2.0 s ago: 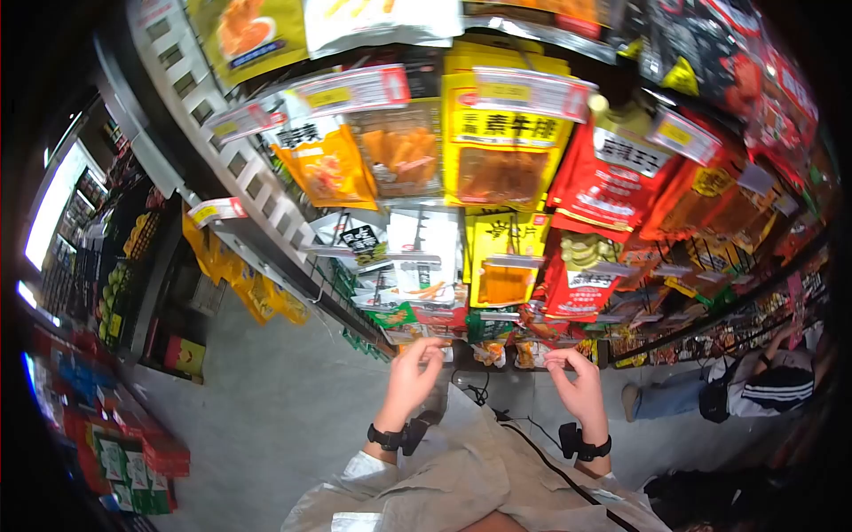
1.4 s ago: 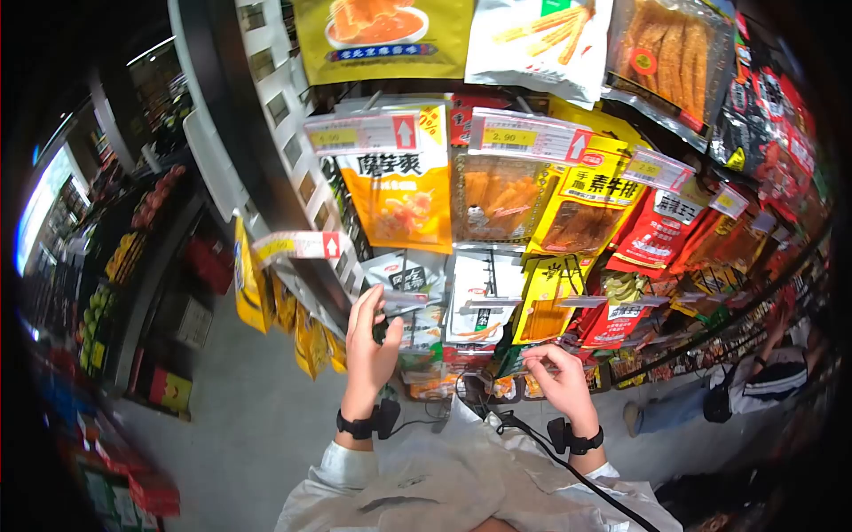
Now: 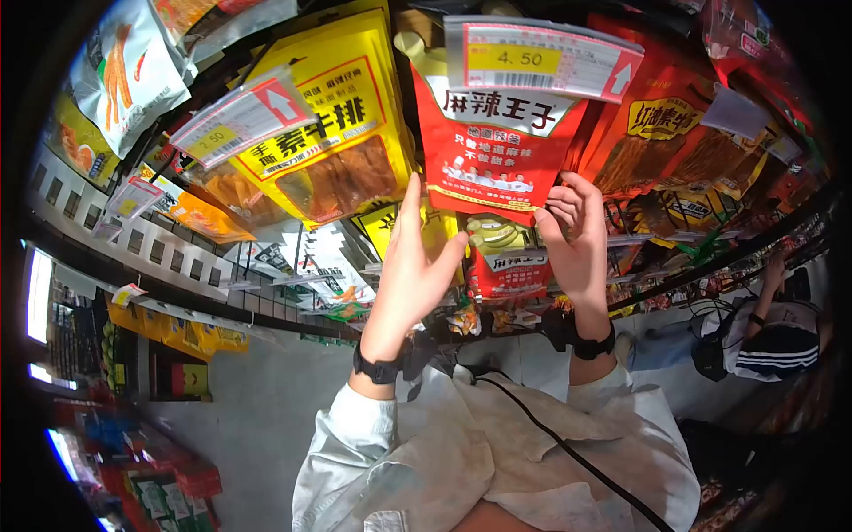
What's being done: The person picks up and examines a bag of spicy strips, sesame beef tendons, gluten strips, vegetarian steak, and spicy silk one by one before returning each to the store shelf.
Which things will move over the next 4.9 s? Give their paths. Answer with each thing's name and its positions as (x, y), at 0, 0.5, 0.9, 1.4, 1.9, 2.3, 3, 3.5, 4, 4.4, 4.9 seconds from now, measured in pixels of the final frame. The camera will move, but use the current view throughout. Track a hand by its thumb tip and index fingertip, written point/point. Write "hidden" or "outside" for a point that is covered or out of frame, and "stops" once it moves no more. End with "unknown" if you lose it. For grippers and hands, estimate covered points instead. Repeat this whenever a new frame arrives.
red crown-topped spicy strips bag: (499, 133) (508, 173) (473, 276) (369, 386) (381, 432) (435, 473) (515, 485) (473, 480) (478, 474) (463, 467) (424, 493)
left hand: (459, 236)/(415, 175) (451, 246)/(422, 197) (436, 333)/(437, 287) (379, 404)/(388, 381) (374, 420)/(399, 418) (418, 469)/(440, 458) (473, 482)/(473, 473) (460, 494)/(452, 479) (453, 491)/(446, 479) (447, 487)/(437, 476) (457, 505)/(427, 471)
right hand: (538, 211)/(557, 174) (540, 246)/(541, 213) (542, 332)/(561, 283) (427, 428)/(439, 404) (438, 459)/(441, 439) (479, 482)/(495, 442) (514, 502)/(508, 471) (481, 499)/(473, 471) (485, 488)/(479, 467) (490, 479)/(483, 467) (451, 513)/(445, 485)

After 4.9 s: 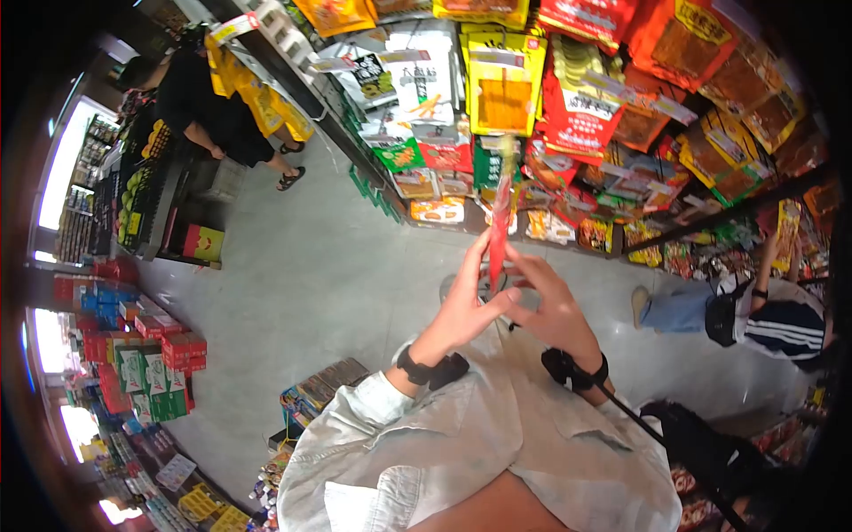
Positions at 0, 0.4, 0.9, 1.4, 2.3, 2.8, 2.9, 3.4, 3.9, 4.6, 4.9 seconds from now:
red crown-topped spicy strips bag: (501, 223) (512, 223) (523, 222) (531, 237) (555, 220) (558, 121) (575, 95) (609, 13) (604, 8) (605, 14) (604, 16)
left hand: (514, 291)/(493, 231) (495, 287)/(496, 258) (498, 279)/(492, 239) (505, 289)/(502, 256) (530, 234)/(528, 181) (532, 125)/(528, 77) (549, 98)/(544, 50) (602, 14)/outside (607, 2)/outside (608, 12)/outside (601, 4)/outside
right hand: (503, 302)/(509, 251) (545, 272)/(557, 245) (547, 287)/(565, 248) (555, 297)/(570, 256) (579, 224)/(589, 193) (585, 120)/(589, 94) (602, 93)/(605, 68) (648, 8)/outside outside (640, 5)/outside (628, 5)/outside

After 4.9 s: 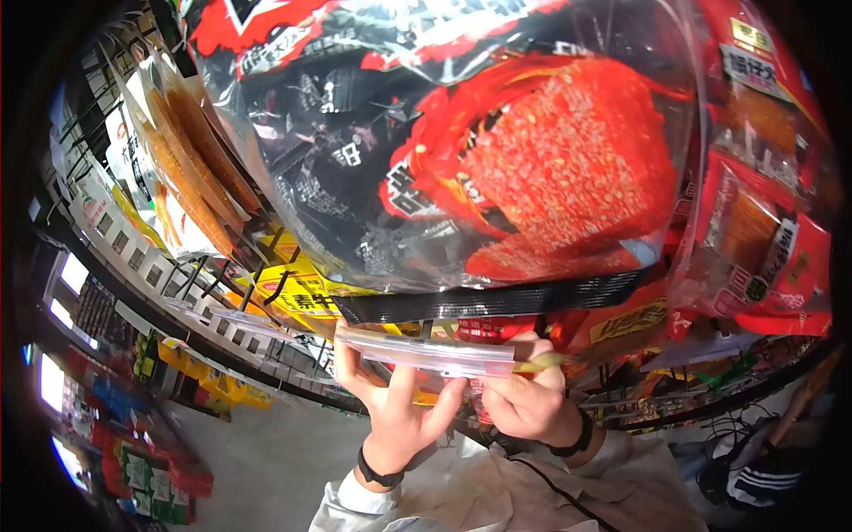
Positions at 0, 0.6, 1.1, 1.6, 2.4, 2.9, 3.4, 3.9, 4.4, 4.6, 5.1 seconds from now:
red crown-topped spicy strips bag: (469, 380) (488, 362) (482, 358) (489, 386) (499, 365) (492, 368) (474, 318) stops
left hand: (455, 380)/(415, 338) (490, 376)/(456, 346) (482, 370)/(450, 335) (482, 372)/(477, 339) (467, 381)/(456, 345) (461, 359)/(464, 327) (431, 446)/(447, 430) (416, 484)/(422, 480) (438, 530)/(444, 526) outside outside
right hand: (490, 379)/(466, 361) (483, 373)/(470, 344) (484, 368)/(468, 338) (498, 372)/(478, 348) (496, 382)/(481, 360) (495, 333)/(493, 307) (492, 417)/(490, 398) (465, 494)/(464, 482) outside/(454, 526) outside outside

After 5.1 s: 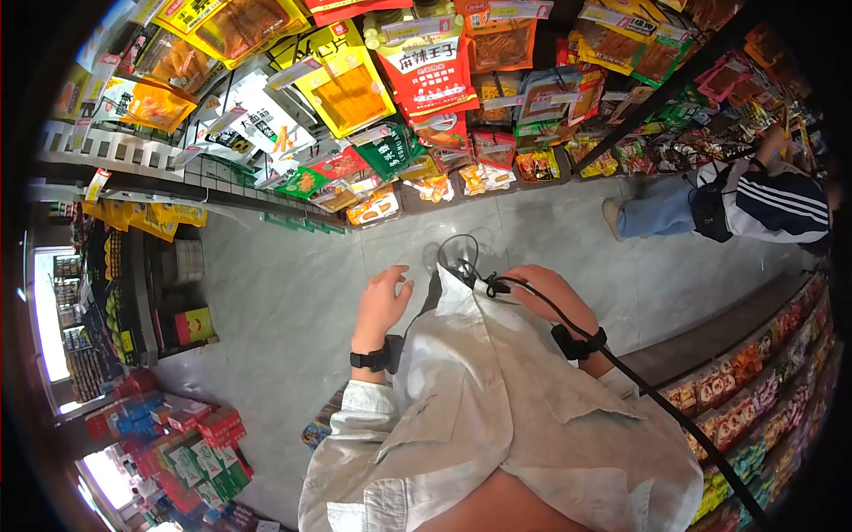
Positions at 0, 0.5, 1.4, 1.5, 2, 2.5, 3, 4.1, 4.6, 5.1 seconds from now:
orange spicy silk snack bag: (502, 35) (502, 35) (502, 35) (502, 35) (502, 35) (502, 35) (515, 36) (474, 151) (446, 178) (453, 276)
left hand: (410, 284)/(406, 270) (424, 310)/(420, 296) (388, 290)/(386, 286) (389, 274)/(387, 268) (403, 240)/(404, 235) (489, 82)/(482, 58) (502, 65)/(461, 42) (446, 170)/(449, 156) (421, 222)/(414, 192) (469, 348)/(432, 307)
right hand: (517, 292)/(510, 278) (512, 282)/(506, 271) (536, 276)/(534, 274) (527, 256)/(524, 251) (526, 203)/(524, 196) (531, 62)/(543, 46) (538, 40)/(534, 40) (497, 173)/(509, 155) (475, 224)/(482, 183) (485, 329)/(484, 291)

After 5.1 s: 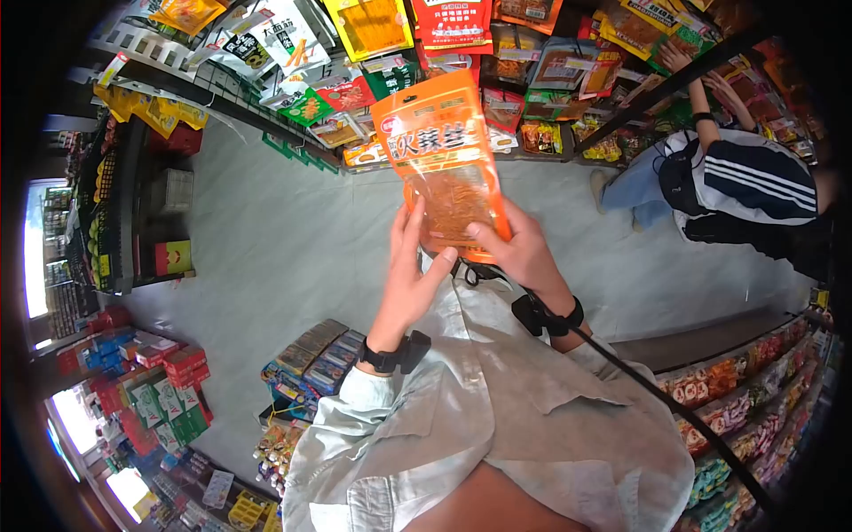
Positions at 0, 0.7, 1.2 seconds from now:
orange spicy silk snack bag: (445, 170) (340, 223) (305, 205)
left hand: (451, 249)/(418, 202) (301, 266)/(349, 234) (273, 236)/(317, 224)
right hand: (470, 231)/(474, 194) (421, 276)/(421, 245) (344, 246)/(349, 223)

